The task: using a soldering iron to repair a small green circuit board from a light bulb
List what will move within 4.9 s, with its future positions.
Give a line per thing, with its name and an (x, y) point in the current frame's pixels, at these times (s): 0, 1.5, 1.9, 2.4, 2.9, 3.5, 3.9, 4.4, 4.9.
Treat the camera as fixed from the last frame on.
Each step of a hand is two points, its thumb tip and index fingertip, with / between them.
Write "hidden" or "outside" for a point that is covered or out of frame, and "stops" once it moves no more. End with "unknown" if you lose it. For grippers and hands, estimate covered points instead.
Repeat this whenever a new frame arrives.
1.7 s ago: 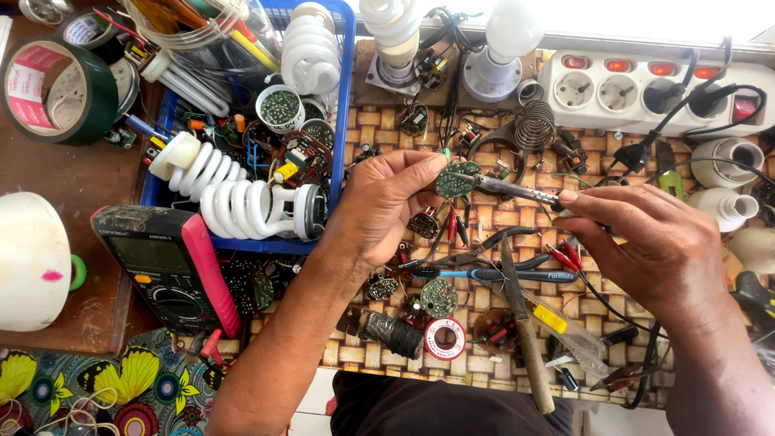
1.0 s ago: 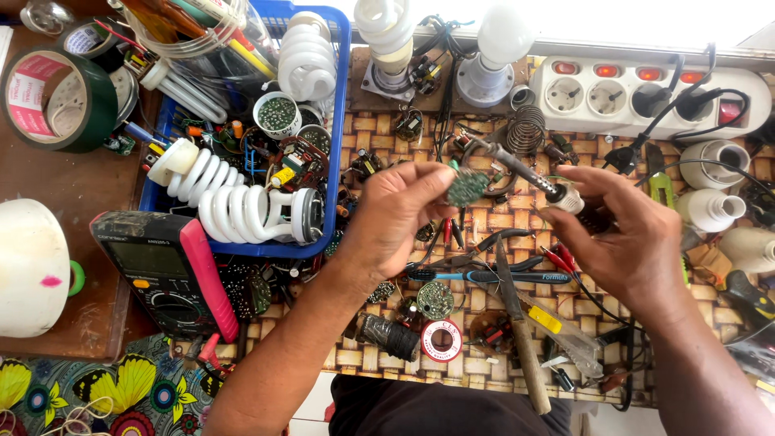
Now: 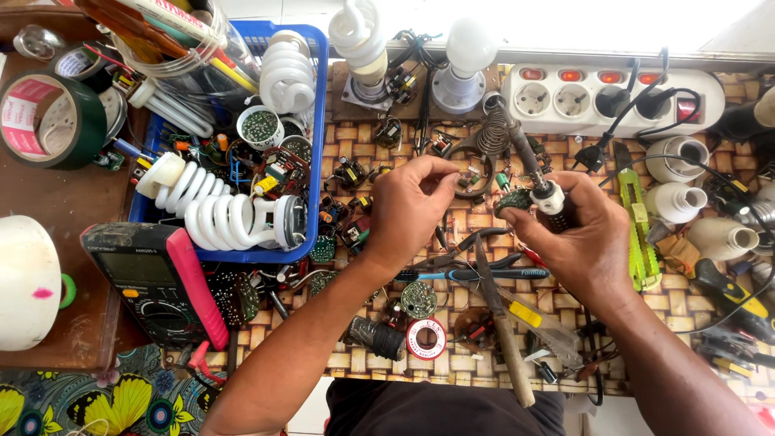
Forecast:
small round green circuit board: (513, 200) (513, 227) (511, 223) (495, 213) (493, 211) (468, 195) (439, 160) (428, 164) (430, 167)
soldering iron: (544, 191) (556, 200) (545, 199) (531, 196) (531, 196) (531, 193) (549, 183) (530, 198) (522, 199)
left hand: (457, 176)/(460, 172) (505, 243)/(491, 219) (499, 237)/(502, 216) (485, 214)/(483, 189) (475, 209)/(488, 191) (450, 185)/(463, 177) (440, 183)/(435, 156) (412, 161)/(419, 144) (415, 163)/(426, 147)
right hand: (508, 212)/(539, 195) (533, 228)/(523, 201) (533, 221)/(518, 207) (514, 216)/(506, 198) (512, 216)/(507, 200) (517, 211)/(511, 190) (551, 196)/(550, 173) (515, 210)/(528, 182) (510, 209)/(522, 182)

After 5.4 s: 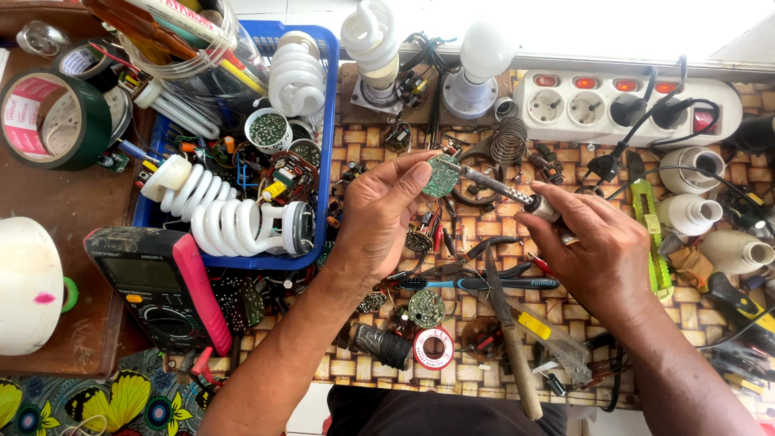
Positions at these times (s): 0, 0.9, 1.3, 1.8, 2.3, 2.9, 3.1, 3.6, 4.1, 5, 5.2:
left hand: (426, 171)/(435, 157) (424, 174)/(433, 158) (421, 171)/(429, 156) (423, 176)/(430, 157) (426, 183)/(430, 158) (424, 184)/(436, 158) (424, 185)/(430, 164) (425, 186)/(431, 168) (426, 187)/(430, 172) (429, 193)/(425, 178) (431, 195)/(423, 174)
right hand: (521, 214)/(535, 187) (523, 214)/(544, 187) (533, 208)/(544, 182) (531, 210)/(544, 188) (535, 215)/(545, 191) (530, 225)/(544, 198) stops

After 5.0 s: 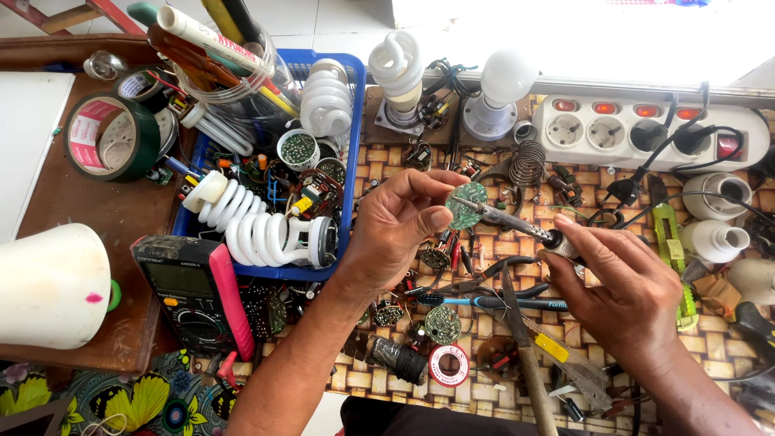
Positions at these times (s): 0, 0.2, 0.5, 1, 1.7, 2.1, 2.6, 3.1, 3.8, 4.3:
small round green circuit board: (466, 206) (467, 204) (466, 203) (465, 207) (499, 232) (530, 255) (515, 254) (463, 206) stops
soldering iron: (553, 240) (553, 239) (553, 237) (551, 240) (577, 236) (572, 243) (559, 243) (585, 230) stops
left hand: (449, 213)/(446, 198) (451, 215)/(444, 194) (453, 213)/(456, 182) (453, 220)/(446, 197) (504, 258)/(499, 235) (521, 270)/(519, 245) (534, 276)/(526, 227) (477, 228)/(459, 183) (473, 223)/(457, 183) (470, 223)/(454, 182)
right hand: (548, 249)/(562, 223) (547, 248)/(562, 223) (547, 247)/(561, 219) (544, 250)/(559, 222) (545, 252)/(555, 228) (538, 261)/(544, 252) (532, 274)/(532, 269) (574, 239)/(595, 207) (568, 231)/(582, 210) (564, 232)/(588, 215)

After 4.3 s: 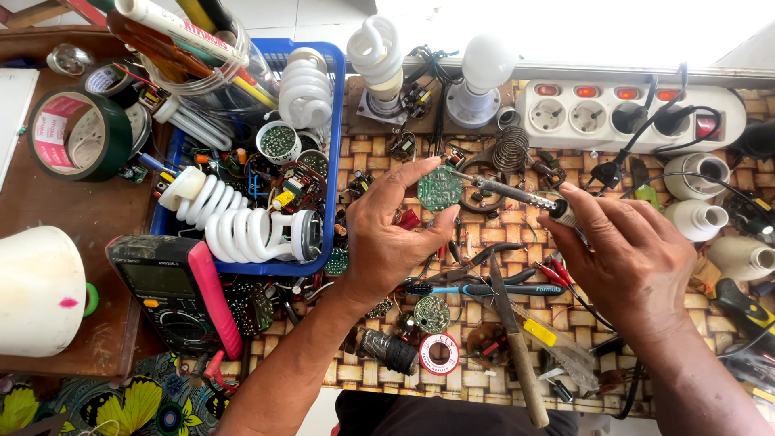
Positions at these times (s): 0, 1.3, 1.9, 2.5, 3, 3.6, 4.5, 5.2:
right hand: (543, 213)/(566, 194) (567, 216)/(561, 190) stops

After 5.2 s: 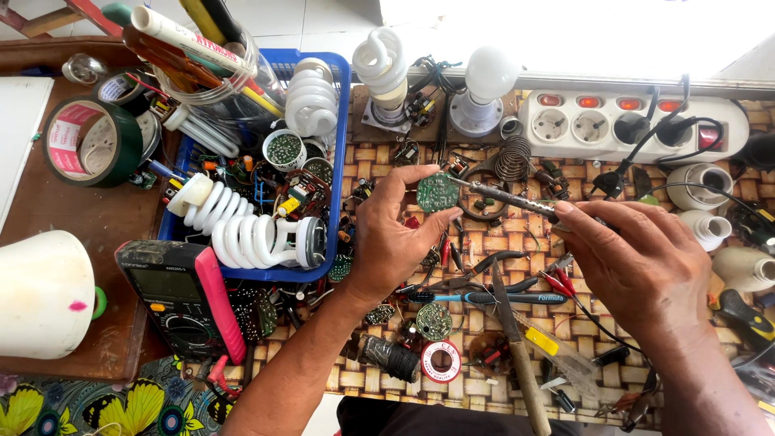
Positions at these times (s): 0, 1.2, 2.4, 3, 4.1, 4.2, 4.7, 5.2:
left hand: (458, 212)/(435, 173) (461, 215)/(433, 177) (465, 219)/(436, 173) (448, 216)/(436, 168) (447, 216)/(442, 174) (449, 217)/(441, 174) (448, 221)/(449, 178) (442, 224)/(452, 178)
right hand: (565, 222)/(562, 211) (571, 219)/(563, 207) (565, 227)/(572, 201) (560, 227)/(566, 202) (564, 233)/(565, 207) (567, 235)/(567, 211) (576, 238)/(571, 209) (583, 235)/(568, 207)

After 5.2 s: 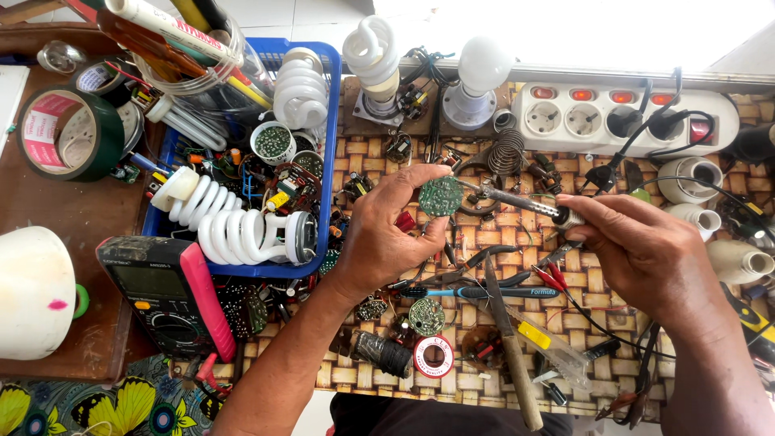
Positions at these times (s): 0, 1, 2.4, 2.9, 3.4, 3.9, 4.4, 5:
left hand: (435, 218)/(445, 171) (438, 221)/(441, 176) (435, 215)/(444, 163) (452, 214)/(441, 169) (444, 211)/(439, 170) (447, 210)/(439, 169) (450, 212)/(440, 169) (453, 213)/(439, 172)
right hand: (576, 228)/(561, 200) (579, 228)/(563, 203) (563, 225)/(560, 201) (559, 224)/(558, 202) (560, 223)/(560, 199) (560, 221)/(564, 197) (565, 212)/(564, 196) (566, 216)/(565, 191)

